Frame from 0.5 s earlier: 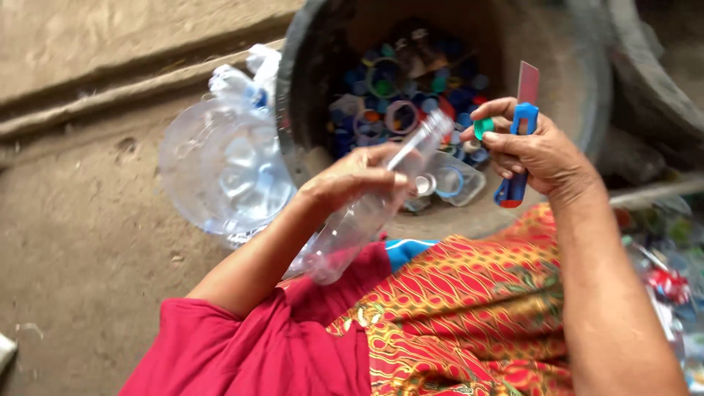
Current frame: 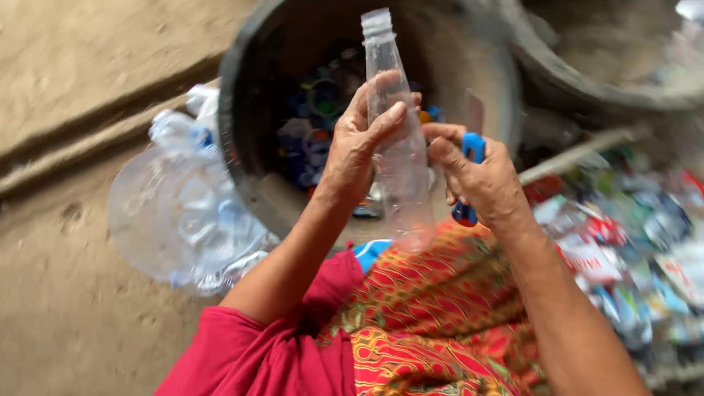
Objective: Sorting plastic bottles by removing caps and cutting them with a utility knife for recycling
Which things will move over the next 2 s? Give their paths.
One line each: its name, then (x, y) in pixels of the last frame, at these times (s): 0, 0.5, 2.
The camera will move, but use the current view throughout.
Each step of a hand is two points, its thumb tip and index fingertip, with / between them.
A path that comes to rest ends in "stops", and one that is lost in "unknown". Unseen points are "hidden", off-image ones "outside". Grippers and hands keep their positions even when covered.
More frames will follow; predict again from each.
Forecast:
clear plastic bottle: (397, 143) outside hidden
blue utility knife: (471, 163) outside outside
left hand: (399, 115)/(393, 80) outside (637, 269)/(625, 268)
right hand: (437, 146)/(430, 137) outside outside

